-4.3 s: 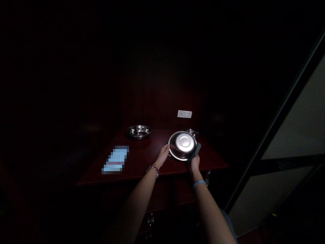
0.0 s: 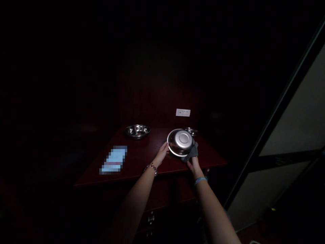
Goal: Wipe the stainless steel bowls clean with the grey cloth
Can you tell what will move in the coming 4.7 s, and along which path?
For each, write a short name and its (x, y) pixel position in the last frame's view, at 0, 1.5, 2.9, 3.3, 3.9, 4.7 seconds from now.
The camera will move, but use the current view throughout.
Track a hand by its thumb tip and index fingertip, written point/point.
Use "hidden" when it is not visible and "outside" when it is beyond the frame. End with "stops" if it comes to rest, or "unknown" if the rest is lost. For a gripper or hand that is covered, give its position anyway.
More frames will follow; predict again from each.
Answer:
deep stainless steel bowl: (181, 143) (177, 145) (174, 145) (173, 148) (175, 150) (176, 150)
left hand: (170, 144)/(172, 142) (167, 141)/(169, 142) (163, 140)/(165, 139) (162, 140)/(164, 140) (164, 141)/(164, 141) (165, 141)/(166, 142)
right hand: (192, 145)/(189, 143) (188, 146)/(185, 144) (186, 143)/(180, 141) unknown

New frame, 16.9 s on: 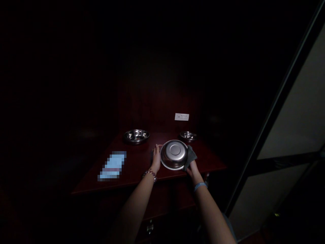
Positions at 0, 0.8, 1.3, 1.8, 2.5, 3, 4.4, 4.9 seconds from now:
left hand: (159, 145)/(162, 147) (158, 146)/(165, 144) (161, 145)/(165, 143) (164, 147)/(165, 147) (165, 146)/(165, 145) (165, 146)/(165, 145) (164, 146)/(166, 146) (162, 149)/(162, 151)

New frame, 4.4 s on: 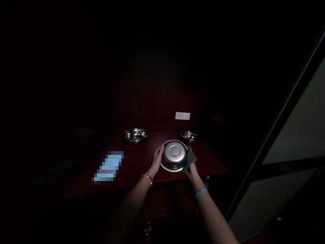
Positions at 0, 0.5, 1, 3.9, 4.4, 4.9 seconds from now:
grey cloth: (189, 159) (189, 161) hidden (185, 154) stops
left hand: (163, 147)/(165, 147) (161, 150)/(161, 152) (155, 153)/(155, 150) (156, 151)/(158, 147) stops

